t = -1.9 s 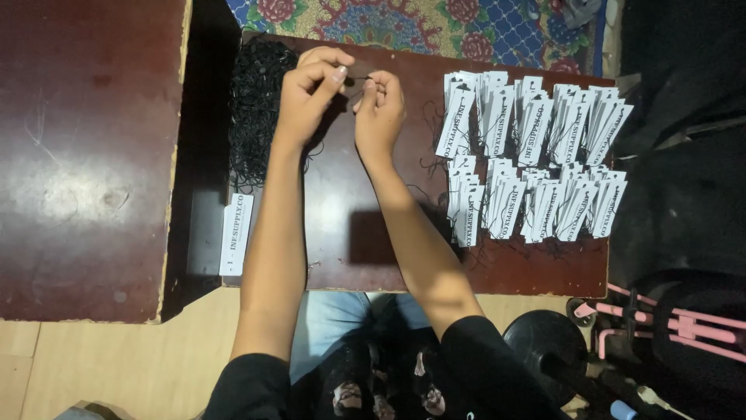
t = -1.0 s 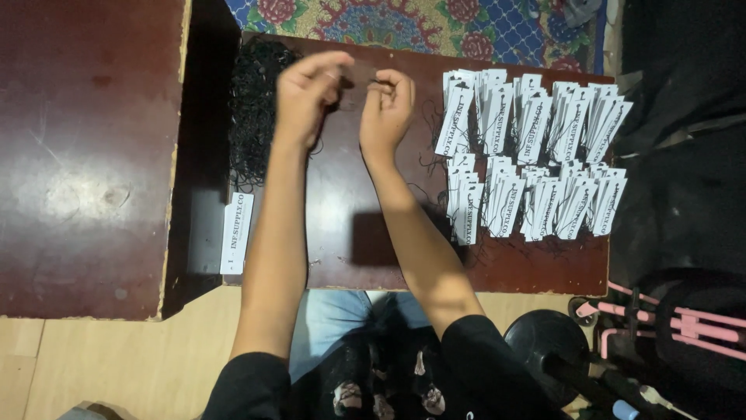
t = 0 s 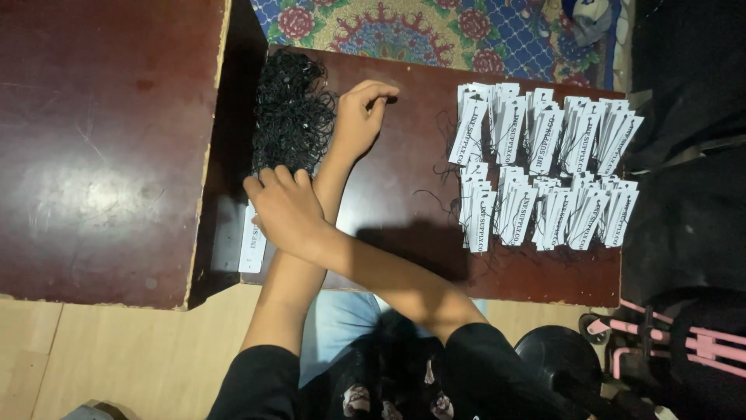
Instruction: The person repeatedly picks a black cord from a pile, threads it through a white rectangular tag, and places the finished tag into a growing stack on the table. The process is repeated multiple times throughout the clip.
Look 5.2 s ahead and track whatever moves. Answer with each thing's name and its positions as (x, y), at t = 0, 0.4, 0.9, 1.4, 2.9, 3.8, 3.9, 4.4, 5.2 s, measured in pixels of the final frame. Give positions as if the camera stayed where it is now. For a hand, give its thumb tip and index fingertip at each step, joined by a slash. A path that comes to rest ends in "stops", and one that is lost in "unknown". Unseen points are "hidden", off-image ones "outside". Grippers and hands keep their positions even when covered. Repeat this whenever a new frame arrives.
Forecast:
white printed tag: (253, 233) (353, 117) (390, 104) (408, 101) (412, 98) (406, 102) (407, 103) (392, 91) (371, 83)
thin black cord: (393, 99) (391, 95) (388, 91) (384, 85) (391, 84) (394, 87) (391, 87) (378, 86) (358, 86)
left hand: (381, 99)/(399, 92) (381, 90)/(388, 71) (384, 90)/(388, 77) (381, 84)/(387, 80) (386, 85)/(395, 86) (391, 89)/(401, 88) (392, 89)/(400, 90) (367, 76)/(375, 79) (345, 65)/(355, 63)
right hand: (260, 218)/(250, 186) (367, 104)/(375, 94) (401, 112)/(402, 99) (405, 102)/(406, 88) (405, 99)/(408, 83) (399, 102)/(401, 84) (397, 100)/(399, 86) (407, 119)/(394, 117) (374, 112)/(381, 98)

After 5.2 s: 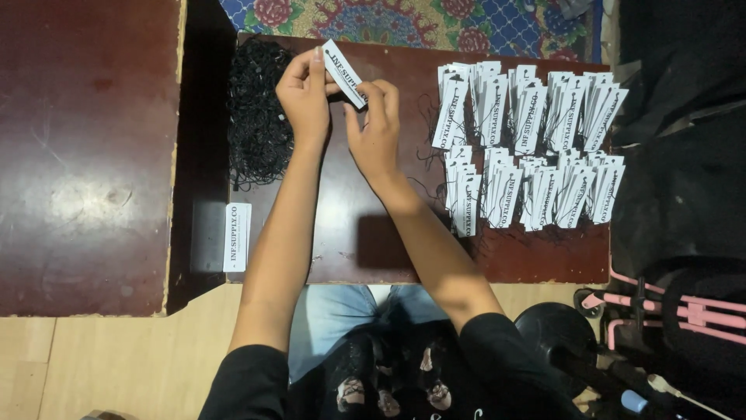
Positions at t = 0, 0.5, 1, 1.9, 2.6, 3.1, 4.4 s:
white printed tag: (344, 73) (356, 68) (321, 57) (358, 75) (412, 89) (477, 205) (464, 204)
thin black cord: (332, 77) (340, 88) (349, 99) hidden hidden hidden hidden
left hand: (317, 56)/(327, 53) (357, 70)/(360, 75) (320, 55)/(323, 77) (359, 71)/(355, 88) (329, 58)/(355, 71) (342, 62)/(359, 78) (229, 51)/(262, 61)
right hand: (350, 104)/(357, 89) (363, 98)/(366, 83) (362, 101)/(368, 81) (359, 100)/(362, 86) (407, 125)/(419, 108) (465, 227)/(478, 217) (319, 101)/(310, 83)

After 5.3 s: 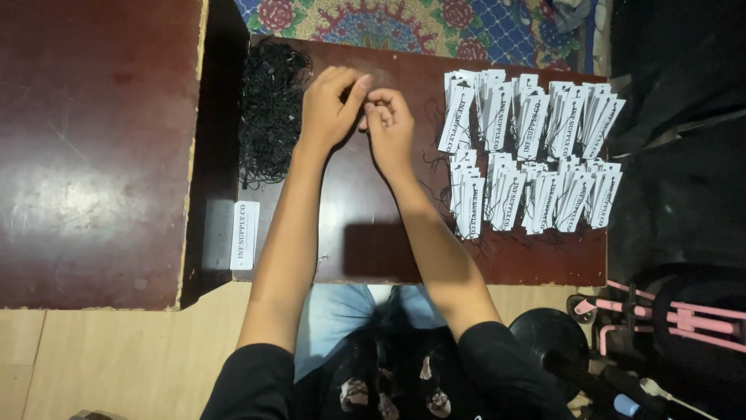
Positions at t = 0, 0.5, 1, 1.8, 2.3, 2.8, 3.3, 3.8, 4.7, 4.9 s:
thin black cord: (365, 103) (373, 101) (363, 96) (360, 104) (366, 99) (364, 98) (387, 100) (397, 94) (396, 89) (398, 86)
left hand: (366, 78)/(360, 95) (368, 85)/(351, 108) (338, 70)/(324, 95) (328, 61)/(317, 85) (368, 86)/(348, 101) (347, 75)/(330, 99) (382, 98)/(369, 108) (371, 118)/(356, 120) (382, 94)/(379, 98) (336, 66)/(341, 68)
right hand: (369, 105)/(370, 99) (391, 99)/(388, 93) (400, 99)/(397, 93) (406, 103)/(403, 94) (366, 106)/(360, 100) (384, 97)/(378, 99) (398, 97)/(391, 95) (417, 93)/(410, 90) stops

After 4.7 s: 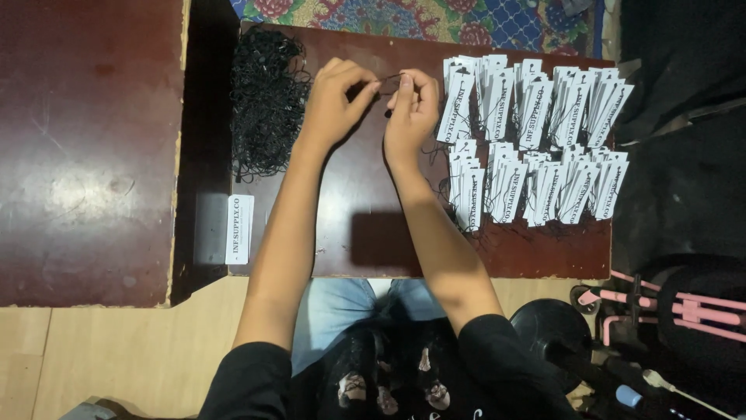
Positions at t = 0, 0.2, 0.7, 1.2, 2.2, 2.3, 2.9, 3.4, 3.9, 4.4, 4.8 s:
white printed tag: (239, 230) (239, 230) (239, 230) (239, 230) (239, 230) (239, 230) (239, 230) (235, 229) (382, 64) (371, 74) (377, 74)
thin black cord: (390, 77) (393, 74) (390, 75) (359, 87) (352, 59) (357, 61) (372, 65) (370, 63) (354, 102) (353, 106) hidden
left hand: (377, 82)/(374, 87) (327, 54)/(334, 56) (384, 74)/(390, 73) (351, 68)/(353, 61) (343, 59)/(346, 59) (347, 60)/(351, 63) (362, 62)/(366, 66) (360, 61)/(365, 64) (348, 52)/(354, 53) (345, 52)/(351, 53) (363, 62)/(369, 53)
right hand: (409, 79)/(400, 78) (408, 80)/(400, 78) (394, 82)/(387, 81) (370, 92)/(364, 89) (410, 97)/(404, 87) (398, 100)/(392, 89) (233, 244)/(247, 199) (237, 207)/(229, 195) (391, 74)/(398, 69) (368, 81)/(374, 77) (382, 85)/(378, 50)

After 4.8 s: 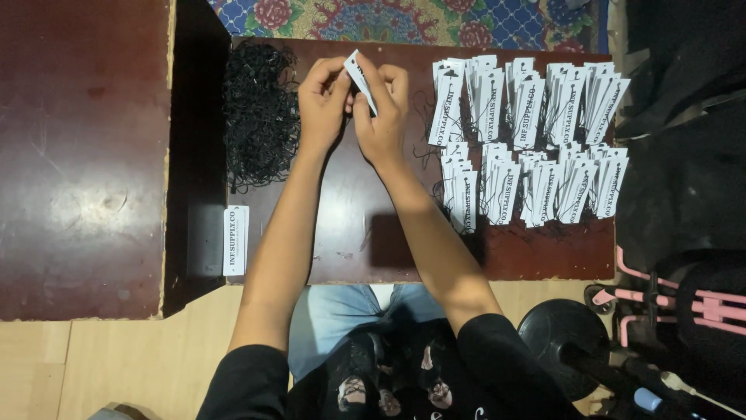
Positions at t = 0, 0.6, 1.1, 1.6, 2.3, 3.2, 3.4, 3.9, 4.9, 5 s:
white printed tag: (361, 82) (363, 84) (367, 82) (366, 80) (373, 94) (334, 87) (332, 80) (326, 75) (323, 64) (321, 63)
left hand: (347, 71)/(353, 62) (346, 71)/(354, 66) (349, 70)/(358, 67) (350, 75)/(361, 64) (355, 80)/(363, 90) (314, 61)/(322, 51) (308, 59)/(311, 48) (298, 57)/(305, 48) (320, 60)/(325, 65) (318, 59)/(323, 64)
right hand: (368, 93)/(360, 58) (369, 94)/(358, 59) (369, 91)/(361, 60) (370, 88)/(365, 57) (368, 85)/(367, 76) (300, 166)/(298, 170) (309, 144)/(305, 140) (334, 112)/(337, 95) (347, 99)/(347, 88) (352, 99)/(350, 89)

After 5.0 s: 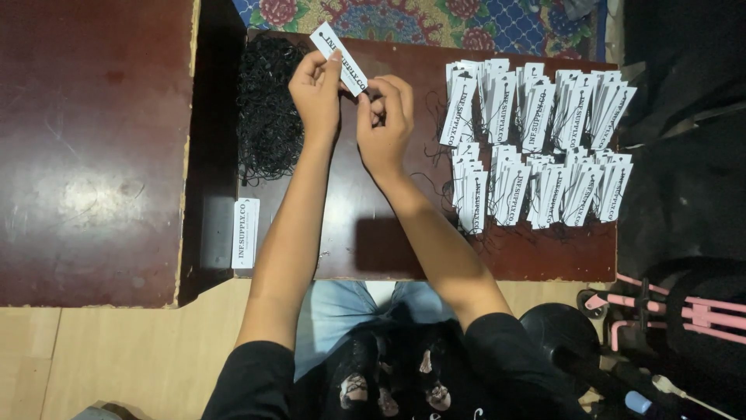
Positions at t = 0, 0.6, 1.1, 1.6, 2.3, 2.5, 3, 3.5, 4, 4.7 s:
white printed tag: (339, 58) (351, 62) (364, 64) (614, 162) (553, 192) stops
thin black cord: hidden hidden hidden hidden hidden hidden hidden (320, 95) (345, 84) (358, 96)
left hand: (335, 54)/(340, 59) (351, 58)/(353, 63) (349, 59)/(360, 64) (356, 56)/(366, 68) (360, 58)/(368, 70) (350, 60)/(369, 72) (253, 54)/(297, 57) (240, 43)/(286, 49) (330, 57)/(342, 38) (299, 45)/(303, 68)
right hand: (368, 95)/(367, 86) (355, 98)/(359, 84) (369, 96)/(370, 90) (575, 195)/(584, 195) (544, 218)/(549, 213) (556, 211)/(555, 211) (355, 150)/(354, 134) (335, 108)/(324, 96) (357, 82)/(351, 81) (417, 71)/(411, 67)

